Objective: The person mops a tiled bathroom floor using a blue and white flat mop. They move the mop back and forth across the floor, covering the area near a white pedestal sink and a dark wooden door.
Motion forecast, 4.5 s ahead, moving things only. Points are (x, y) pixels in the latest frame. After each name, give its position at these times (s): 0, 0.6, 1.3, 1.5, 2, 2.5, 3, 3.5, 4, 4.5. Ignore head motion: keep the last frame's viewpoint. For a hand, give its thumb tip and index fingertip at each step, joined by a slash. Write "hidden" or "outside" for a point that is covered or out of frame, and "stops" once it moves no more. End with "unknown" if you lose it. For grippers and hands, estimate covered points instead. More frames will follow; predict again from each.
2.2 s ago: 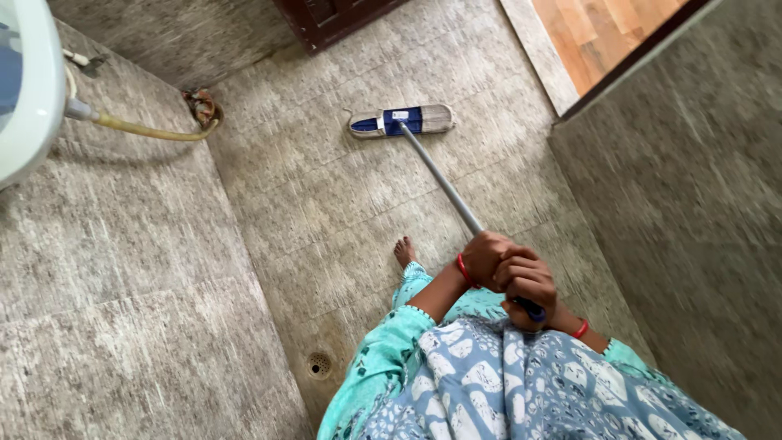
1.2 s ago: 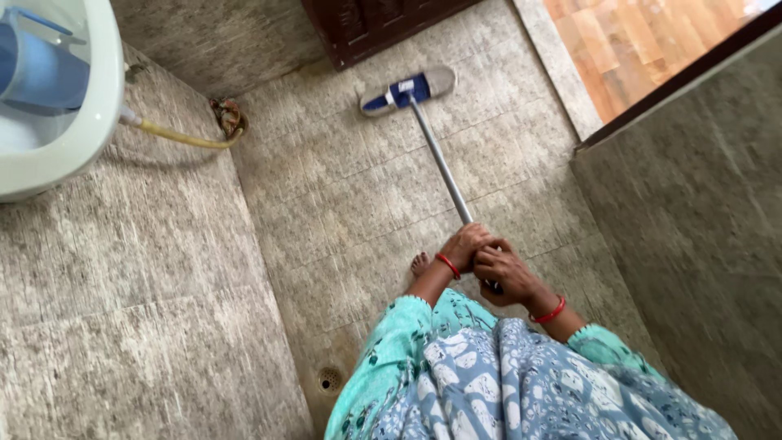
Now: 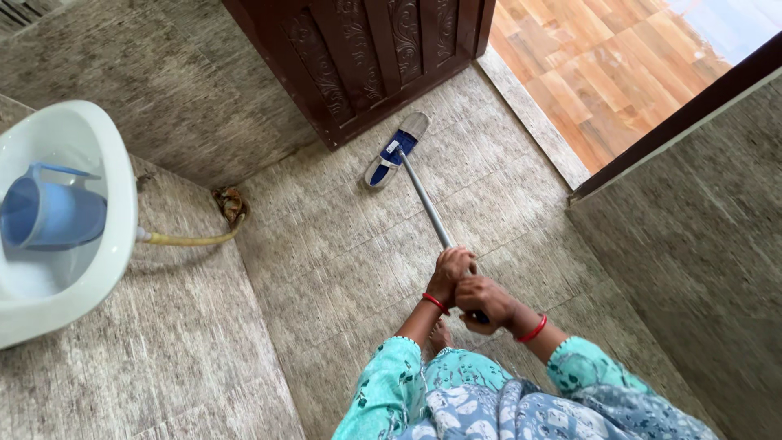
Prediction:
blue and white flat mop: (400, 152) (479, 241) (484, 205) (463, 159) (449, 146) (452, 198) (440, 110) (432, 97) (422, 206) (413, 196)
left hand: (479, 269)/(473, 271) (634, 367)/(627, 347) (601, 382)/(609, 371) (538, 325)/(539, 316) (495, 312)/(493, 309) (514, 370)/(515, 362) (492, 274)/(491, 268) (480, 253)/(475, 249) (512, 362)/(510, 354) (507, 366)/(503, 354)
right hand: (470, 318)/(473, 312) (647, 417)/(658, 413) (618, 419)/(626, 414) (535, 348)/(545, 343) (483, 345)/(489, 342) (499, 429)/(520, 428) (465, 291)/(491, 297) (444, 272)/(467, 279) (495, 404)/(520, 415) (494, 394)/(516, 411)

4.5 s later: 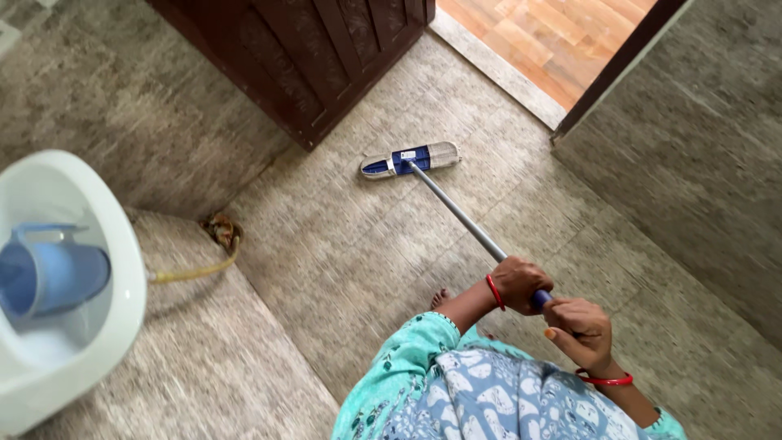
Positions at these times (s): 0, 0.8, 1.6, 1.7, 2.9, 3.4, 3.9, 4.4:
blue and white flat mop: (412, 164) (395, 128) (432, 213) (419, 200) (406, 237) (397, 244) (324, 176) (349, 202)
left hand: (543, 304)/(536, 294) (482, 265)/(477, 258) (578, 304)/(572, 294) (568, 294)/(562, 285) (551, 324)/(541, 312) (557, 340)/(552, 331) (458, 289)/(451, 282) (477, 315)/(470, 311)
right hand: (546, 326)/(571, 336) (468, 299)/(491, 298) (619, 344)/(629, 338) (604, 325)/(614, 320) (578, 379)/(595, 366) (605, 397)/(610, 386) (460, 324)/(471, 312) (483, 364)/(500, 356)

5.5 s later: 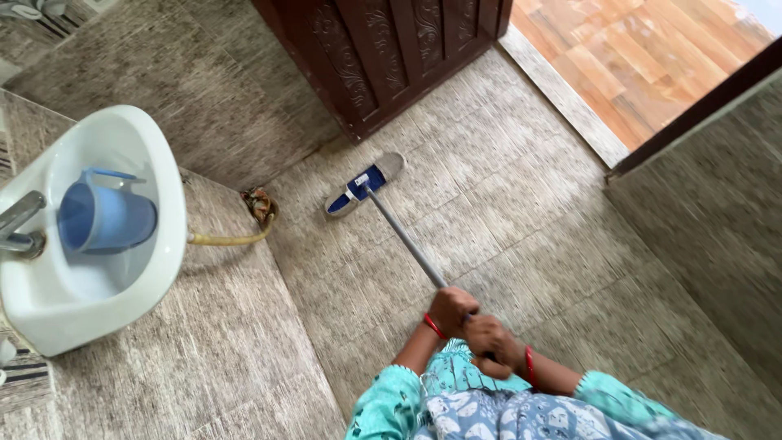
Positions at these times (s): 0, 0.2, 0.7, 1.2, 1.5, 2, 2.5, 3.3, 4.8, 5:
blue and white flat mop: (367, 188) (357, 172) (425, 251) (419, 237) (377, 180) (406, 212) (463, 261) (403, 171) (431, 161) (434, 182)
left hand: (478, 322)/(467, 314) (452, 288)/(445, 286) (562, 381)/(558, 371) (572, 401)/(565, 389) (497, 326)/(491, 315) (544, 347)/(536, 338) outside/(634, 434) (490, 317)/(487, 311) (498, 311)/(498, 302) (488, 322)/(489, 310)
right hand: (482, 362)/(490, 352) (450, 327)/(456, 323) (578, 427)/(596, 424) outside (498, 356)/(504, 348) (543, 387)/(560, 386) outside (468, 349)/(482, 355) (471, 318)/(484, 330) (456, 326)/(473, 341)

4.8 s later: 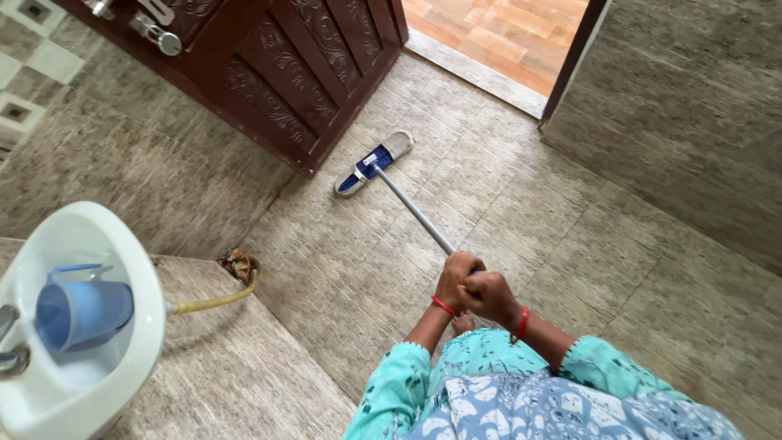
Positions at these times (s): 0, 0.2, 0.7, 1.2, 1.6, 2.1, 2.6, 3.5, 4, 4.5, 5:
blue and white flat mop: (375, 166) (383, 183) (425, 262) (389, 251) (363, 200) (355, 103) (351, 84) (370, 76) (393, 38) (365, 102) (395, 54)
left hand: (482, 276)/(479, 269) (476, 288)/(472, 277) (489, 387)/(470, 386) outside (362, 405)/(364, 402) (312, 250)/(314, 252) (318, 222)/(319, 224) (300, 224)/(303, 225) (343, 172)/(343, 171) (287, 236)/(289, 233) (328, 204)/(330, 200)
right hand: (459, 290)/(474, 296) (449, 302)/(469, 310) (483, 369)/(458, 345) (399, 396)/(398, 383) (366, 359)/(370, 350) (333, 244)/(332, 233) (341, 220)/(343, 212) (330, 220)/(333, 209) (362, 173)/(366, 165) (319, 231)/(316, 215) (348, 201)/(359, 190)

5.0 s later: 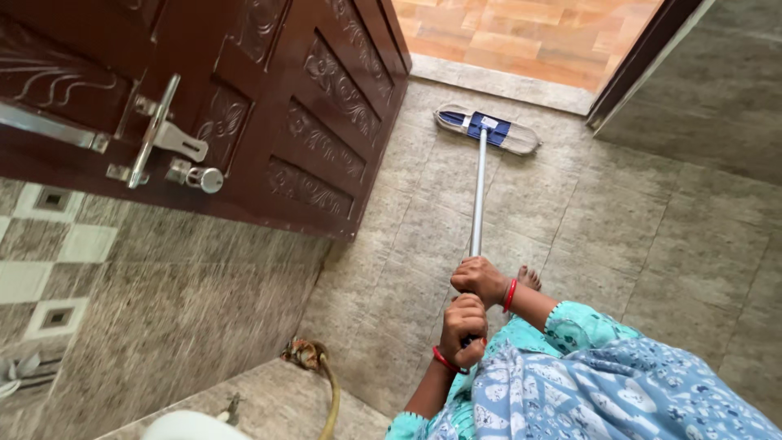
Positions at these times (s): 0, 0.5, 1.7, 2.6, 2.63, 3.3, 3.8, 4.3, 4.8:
blue and white flat mop: (485, 130) (488, 130) (556, 230) (516, 111) (516, 118) (533, 258) (509, 148) (498, 141) (489, 249)
left hand: (482, 343)/(477, 334) (516, 324)/(511, 321) (602, 372)/(634, 351) (569, 293)/(572, 286) (573, 297)/(577, 289) outside (574, 369)/(581, 357) (549, 341)/(552, 335) outside
right hand: (459, 299)/(469, 285) (489, 283)/(495, 273) (616, 420)/(639, 427) (572, 329)/(581, 322) (577, 334)/(584, 327) outside (579, 399)/(589, 403) (545, 375)/(559, 382) outside

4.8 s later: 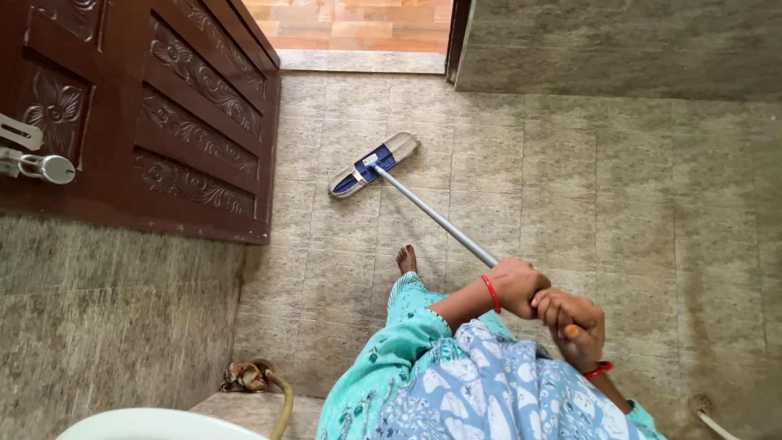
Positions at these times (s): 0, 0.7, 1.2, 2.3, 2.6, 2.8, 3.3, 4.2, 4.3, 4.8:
blue and white flat mop: (376, 167) (311, 82) (338, 134) (291, 95) (317, 116) (348, 140) (333, 117) (361, 116) (385, 128) (383, 130)
left hand: (539, 313)/(533, 297) (420, 240)/(421, 232) (483, 266)/(481, 257) (423, 228)/(423, 220) (466, 223)/(466, 213) (527, 218)/(518, 208) (513, 189)/(508, 178) (536, 126)/(529, 118) (563, 109)/(554, 102) (570, 83)/(557, 74)
right hand: (565, 329)/(562, 336) (413, 246)/(425, 240) (481, 279)/(498, 280) (405, 244)/(431, 235) (465, 230)/(486, 226) (557, 216)/(571, 212) (525, 173)/(540, 175) (558, 114)/(569, 101) (598, 91)/(604, 79) (615, 36)/(615, 42)

